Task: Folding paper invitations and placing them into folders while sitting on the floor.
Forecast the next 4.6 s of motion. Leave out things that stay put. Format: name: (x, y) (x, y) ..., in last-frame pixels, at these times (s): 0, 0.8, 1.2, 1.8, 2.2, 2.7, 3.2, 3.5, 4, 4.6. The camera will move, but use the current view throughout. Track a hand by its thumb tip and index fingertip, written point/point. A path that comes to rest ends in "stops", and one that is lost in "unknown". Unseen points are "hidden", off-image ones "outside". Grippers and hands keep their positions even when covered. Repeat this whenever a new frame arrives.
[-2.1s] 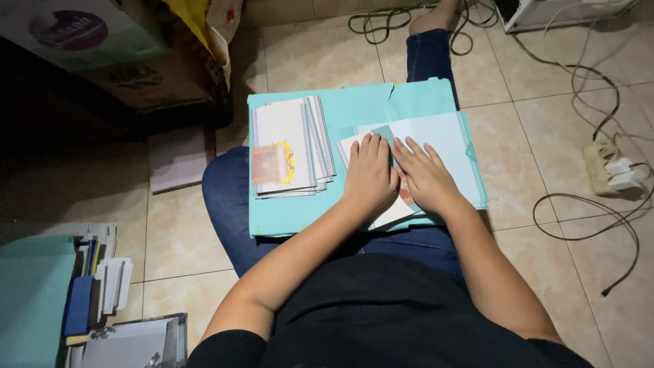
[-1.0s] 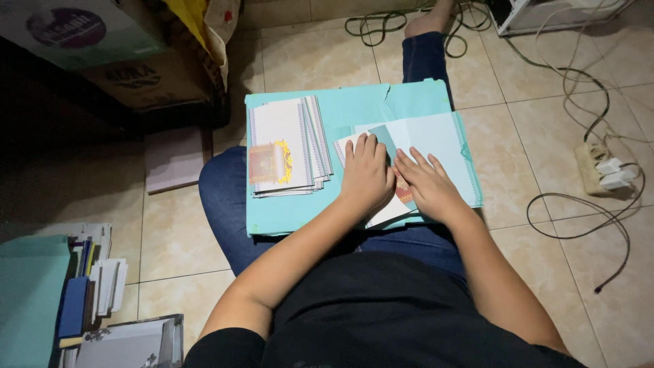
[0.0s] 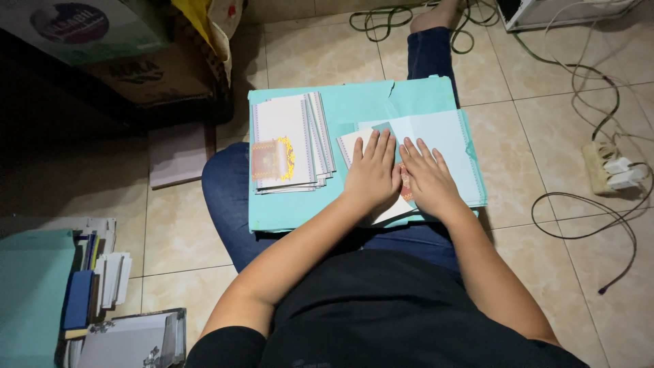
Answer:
left hand: (399, 167)/(392, 138) (392, 169)/(386, 155) (393, 168)/(386, 154) (393, 169)/(389, 137) (391, 172)/(391, 137) (401, 176)/(407, 153) (403, 176)/(418, 149) (401, 179)/(418, 155) (404, 168)/(407, 157) (401, 173)/(400, 142)
right hand: (411, 170)/(400, 148) (419, 177)/(406, 152) (420, 180)/(406, 155) (395, 198)/(406, 162) (425, 188)/(415, 156) (430, 188)/(423, 152) (433, 182)/(429, 152) (430, 184)/(432, 151) (435, 178)/(416, 167) (416, 191)/(404, 169)

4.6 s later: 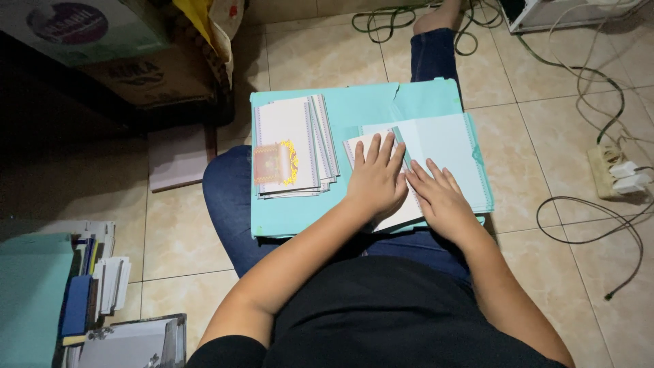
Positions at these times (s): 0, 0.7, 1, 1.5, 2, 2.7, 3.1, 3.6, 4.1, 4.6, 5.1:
cream and teal invitation card: (386, 178) (382, 174) (381, 176) (382, 177) (381, 176) (381, 177) (383, 175) (382, 172) (383, 175) (363, 171) (299, 157)
left hand: (402, 177)/(401, 145) (395, 162)/(393, 135) (388, 160)/(385, 133) (388, 161)/(386, 133) (388, 161)/(383, 132) (396, 165)/(390, 137) (395, 162)/(391, 133) (410, 192)/(400, 156) (413, 237)/(422, 193) (341, 207)/(345, 185) (267, 175)/(279, 187)
right hand: (417, 195)/(405, 172) (408, 170)/(397, 148) (416, 189)/(403, 167) (404, 158)/(393, 136) (408, 170)/(394, 147) (412, 185)/(399, 161) (404, 158)/(396, 136) (416, 181)/(403, 155) (431, 146)/(414, 141) (417, 154)/(414, 143) (413, 159)/(411, 145)

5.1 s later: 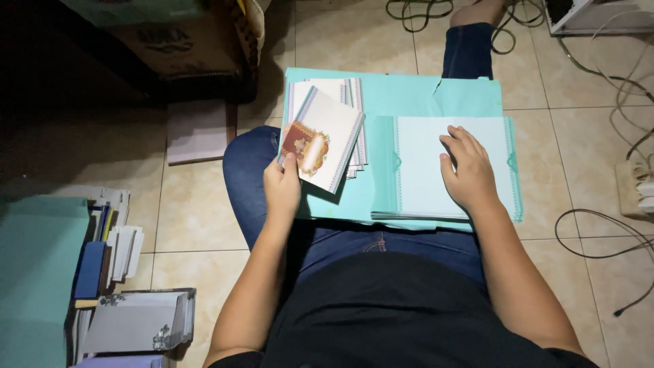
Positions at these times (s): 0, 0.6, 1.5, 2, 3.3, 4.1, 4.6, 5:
cream and teal invitation card: (446, 166) (452, 153) (508, 129) (464, 131) (489, 140) (469, 141) (467, 143) (453, 143)
left hand: (291, 153)/(302, 167) (324, 159)/(298, 129) (448, 147)/(451, 136) (403, 119)/(403, 100) (419, 123)/(425, 122) (428, 132)/(431, 134) (424, 128)/(428, 133) (412, 130)/(391, 92)
right hand: (443, 153)/(442, 138) (473, 178)/(507, 155) (454, 194)/(461, 160) (450, 181)/(452, 161) (433, 204)/(444, 165) (414, 228)/(397, 211) (410, 226)/(394, 209) (441, 181)/(450, 158)

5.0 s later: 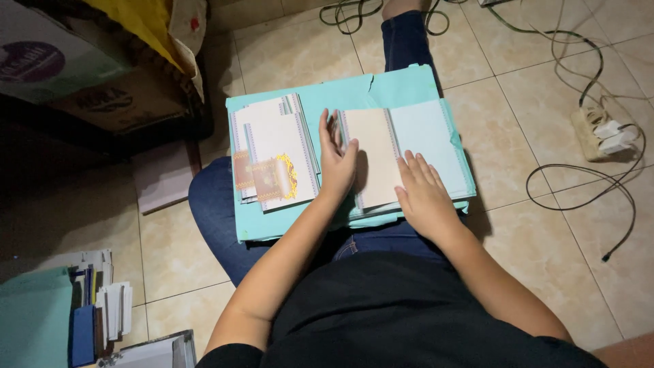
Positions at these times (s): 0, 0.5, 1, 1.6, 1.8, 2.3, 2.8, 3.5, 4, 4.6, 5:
left hand: (358, 142)/(328, 110) (390, 141)/(389, 116) (387, 141)/(385, 115) (383, 136)/(374, 114) (383, 136)/(374, 115) (381, 136)/(373, 114) stops
right hand: (397, 184)/(402, 159) (395, 186)/(395, 156) (406, 173)/(391, 146) (404, 172)/(393, 146) (396, 145)/(388, 122) (402, 172)/(391, 148) (398, 170)/(394, 146) (397, 177)/(392, 150) (393, 158)/(388, 132) (390, 142)/(388, 119) (399, 182)/(392, 155)

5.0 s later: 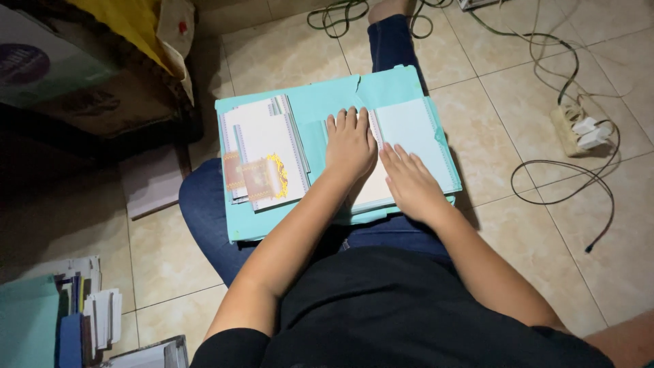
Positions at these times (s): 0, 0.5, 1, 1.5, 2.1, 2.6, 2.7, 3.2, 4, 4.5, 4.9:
cream and teal invitation card: (358, 162) (355, 159) (344, 87) (377, 125) (355, 161) stops
left hand: (368, 129)/(363, 109) (369, 126)/(364, 105) (312, 128)/(312, 123) (312, 151)/(297, 139) (365, 157)/(364, 131) (365, 163)/(365, 135) (366, 162)/(365, 134) (364, 160)/(362, 131) (373, 144)/(373, 117) (365, 158)/(364, 128) (363, 155)/(359, 126)
right hand: (389, 176)/(382, 151) (385, 167)/(388, 139) (413, 167)/(438, 126) (394, 160)/(401, 141) (394, 161)/(379, 165) (392, 183)/(378, 159) (393, 187)/(379, 163) (386, 166)/(372, 140) (389, 177)/(382, 151) (383, 153)/(370, 130) (389, 168)/(372, 144)

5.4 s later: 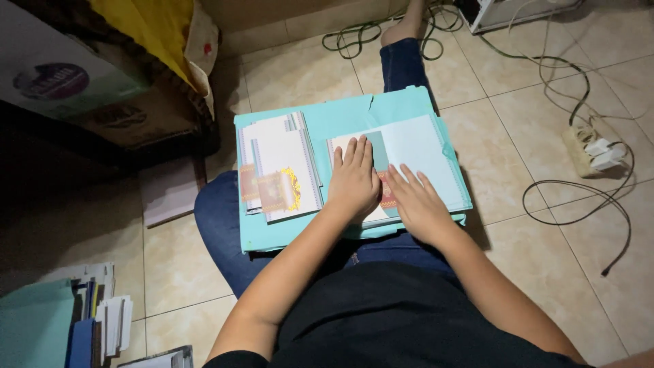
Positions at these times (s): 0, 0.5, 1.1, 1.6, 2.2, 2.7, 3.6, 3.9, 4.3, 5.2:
left hand: (373, 170)/(368, 142) (374, 169)/(367, 141) (375, 168)/(371, 140) (379, 160)/(388, 138) (373, 169)/(371, 143) (372, 171)/(368, 145) (380, 173)/(382, 155) (387, 176)/(398, 165) (386, 178)/(394, 156) (378, 177)/(381, 145)
right hand: (400, 196)/(385, 172) (393, 165)/(381, 141) (391, 152)/(380, 130) (404, 207)/(390, 183) (398, 192)/(385, 168) (392, 163)/(377, 142) (410, 191)/(411, 155) (411, 182)/(401, 170) (404, 190)/(398, 167) (388, 210)/(391, 167)

